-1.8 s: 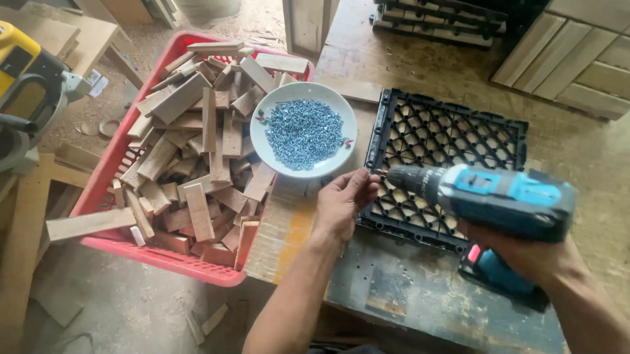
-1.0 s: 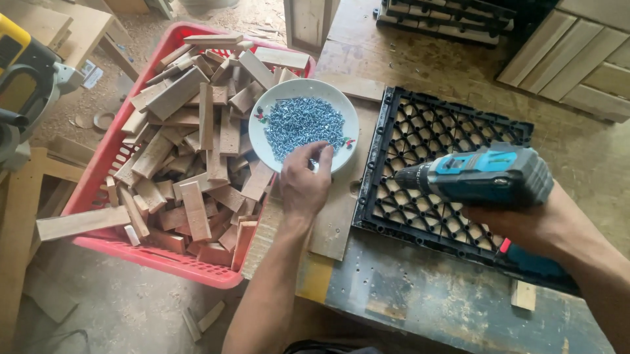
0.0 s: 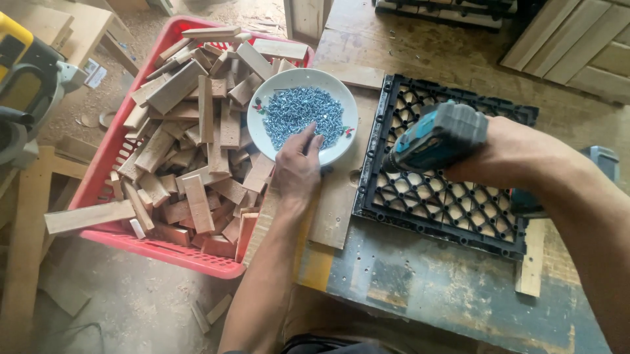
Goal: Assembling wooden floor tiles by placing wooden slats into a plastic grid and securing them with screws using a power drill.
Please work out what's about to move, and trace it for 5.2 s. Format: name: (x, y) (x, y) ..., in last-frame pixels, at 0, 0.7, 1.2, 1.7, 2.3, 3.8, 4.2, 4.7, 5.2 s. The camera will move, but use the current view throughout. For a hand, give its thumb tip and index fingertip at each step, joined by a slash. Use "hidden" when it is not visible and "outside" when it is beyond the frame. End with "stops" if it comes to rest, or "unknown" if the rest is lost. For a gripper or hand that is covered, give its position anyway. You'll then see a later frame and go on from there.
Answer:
blue cordless drill: (440, 140) (399, 135) (510, 211) (509, 234) (518, 255) outside outside outside outside
black plastic grid tile with wooden slats: (445, 171) (445, 171) (445, 171) (445, 171) (445, 171) (445, 171) (445, 171) (442, 165) (445, 200)
left hand: (321, 140)/(317, 130) (372, 182)/(370, 180) (372, 175)/(376, 175) (372, 178)/(375, 188) (380, 186)/(384, 192) (543, 195)/(549, 204) (549, 209)/(545, 221) (534, 142)/(503, 94) (536, 177)/(505, 123)
right hand: (441, 178)/(451, 157) (420, 157)/(420, 149) (473, 240)/(502, 193) (478, 254)/(492, 208) (490, 270)/(486, 209) outside (627, 344)/outside (611, 287)/(615, 302) outside

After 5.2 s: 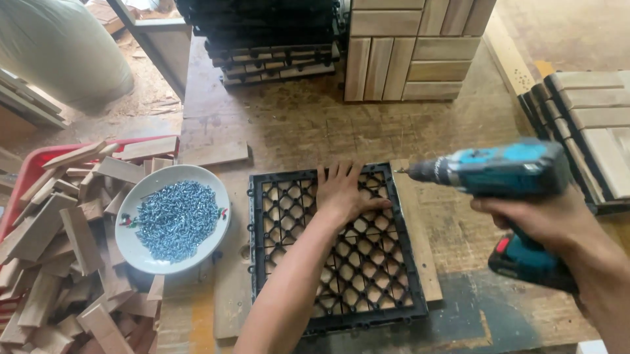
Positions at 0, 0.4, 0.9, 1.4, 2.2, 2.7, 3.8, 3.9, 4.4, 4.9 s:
blue cordless drill: (502, 174) (434, 142) (404, 127) (408, 147) (432, 232) (430, 245) (358, 132) (352, 129) (360, 162) (418, 197)
left hand: (393, 203)/(361, 159) (393, 207)/(356, 160) (392, 207)/(355, 160) (203, 213)/(185, 208) (312, 198)/(318, 199) (323, 201)/(330, 204) (348, 210)/(304, 170) (322, 196)/(300, 172) (187, 216)/(185, 219) (208, 211)/(199, 210)
right hand: (474, 204)/(486, 204) (431, 179)/(439, 178) (415, 167)/(411, 159) (421, 184)/(418, 167) (400, 254)/(412, 221) (416, 264)/(403, 214) (368, 173)/(361, 161) (368, 168)/(373, 160) (369, 192)/(365, 167) (392, 226)/(406, 230)

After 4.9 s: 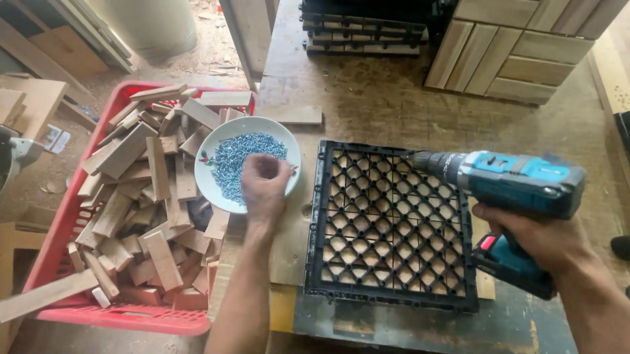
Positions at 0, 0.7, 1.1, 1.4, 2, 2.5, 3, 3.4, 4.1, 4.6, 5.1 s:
blue cordless drill: (512, 185) (481, 228) (473, 147) (451, 129) (429, 113) (476, 139) (472, 212) (481, 219) (451, 141) (417, 123) (395, 125)
left hand: (287, 163)/(278, 161) (370, 165)/(375, 168) (400, 187)/(360, 142) (401, 186)/(360, 142) (337, 156)/(332, 142) (251, 159)/(249, 160) (345, 162)/(351, 168) (347, 162)/(355, 173) (349, 145)/(355, 147) (335, 142)/(353, 152) (338, 143)/(356, 149)
right hand: (474, 210)/(490, 216) (462, 248)/(467, 193) (453, 179)/(464, 181) (445, 164)/(447, 157) (434, 150)/(436, 137) (452, 170)/(459, 149) (435, 235)/(452, 209) (441, 235)/(460, 195) (436, 178)/(440, 163) (417, 155)/(421, 137) (402, 141)/(413, 139)

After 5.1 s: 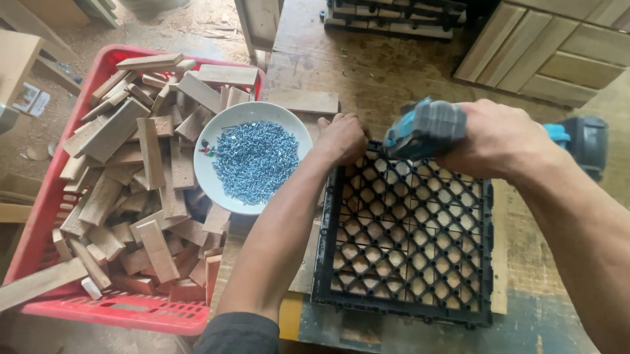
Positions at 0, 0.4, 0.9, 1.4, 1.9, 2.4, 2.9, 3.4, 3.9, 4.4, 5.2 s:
blue cordless drill: (429, 132) (508, 196) outside (611, 332) outside (616, 236) (575, 182) (587, 229) (620, 353) (567, 343) outside
left hand: (354, 139)/(371, 146) (349, 126)/(336, 128) (257, 155)/(256, 160) (463, 217)/(466, 219) (486, 231)/(485, 243) (317, 163)/(311, 156) (272, 179)/(266, 179) (261, 179)/(254, 181) (421, 208)/(414, 194) (475, 230)/(476, 223) (443, 237)/(448, 213)
right hand: (436, 151)/(447, 149) (488, 228)/(498, 183) (587, 308)/(611, 302) (550, 325)/(562, 338) outside/(596, 307) (583, 265)/(595, 269) (575, 227)/(568, 199) (574, 263)/(589, 234) (556, 339)/outside (518, 350)/(516, 333) (585, 300)/(607, 311)

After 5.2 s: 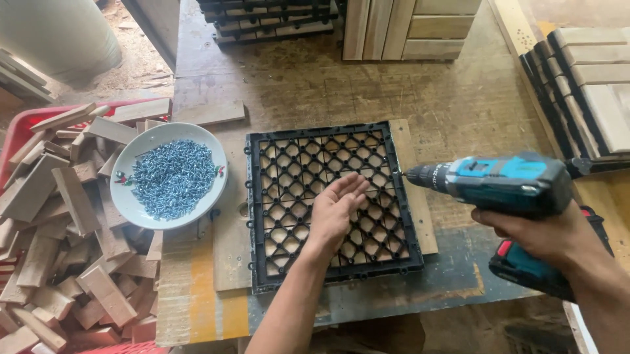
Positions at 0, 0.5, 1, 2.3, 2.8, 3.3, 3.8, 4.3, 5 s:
blue cordless drill: (502, 186) (460, 146) (449, 173) (521, 242) (495, 152) (448, 104) (429, 96) (463, 120) (460, 224)
black plastic grid tile with wooden slats: (331, 202) (331, 202) (331, 202) (331, 202) (326, 159) (322, 152) stops
left hand: (354, 197)/(357, 175) (362, 188)/(361, 190) (362, 189)/(362, 187) (414, 240)/(380, 198) (381, 233)/(364, 177) (381, 222)/(362, 167) (186, 182)/(159, 179) (163, 173)/(164, 170) (336, 168)/(346, 173)
right hand: (476, 213)/(493, 217) (455, 185)/(455, 161) (457, 181)/(438, 164) (486, 254)/(507, 222) (477, 191)/(483, 176) (447, 147)/(448, 139) (443, 136)/(435, 128) (448, 162)/(457, 143) (429, 236)/(438, 243)

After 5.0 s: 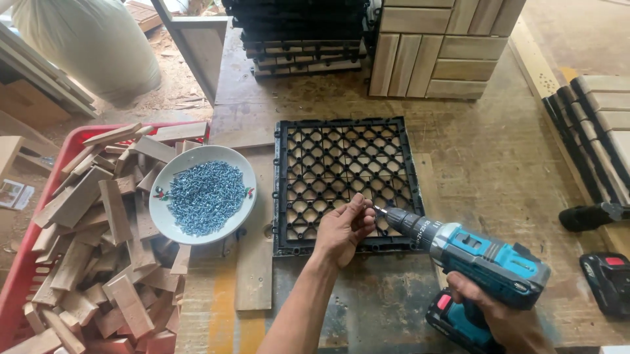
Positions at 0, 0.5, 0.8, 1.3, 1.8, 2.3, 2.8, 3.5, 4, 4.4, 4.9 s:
blue cordless drill: (484, 264) (481, 268) (479, 281) (477, 167) (442, 144) (442, 157) (470, 213) (439, 161) (417, 145) (401, 149) (428, 215)
left hand: (361, 197)/(369, 202) (367, 194)/(372, 202) (371, 190)/(378, 198) (346, 198)/(347, 194) (343, 199)/(344, 193) (343, 192)/(342, 186) (353, 183)/(360, 185) (243, 182)/(243, 177) (232, 196)/(222, 191) (210, 186)/(204, 190) (266, 191)/(264, 179)
right hand: (451, 272)/(460, 281) (448, 277)/(460, 277) (437, 291)/(446, 260) (449, 187)/(457, 182) (420, 173)/(449, 176) (430, 187)/(436, 163) (434, 228)/(450, 237) (414, 186)/(436, 191) (397, 173)/(417, 173) (391, 181)/(392, 150) (401, 238)/(415, 207)

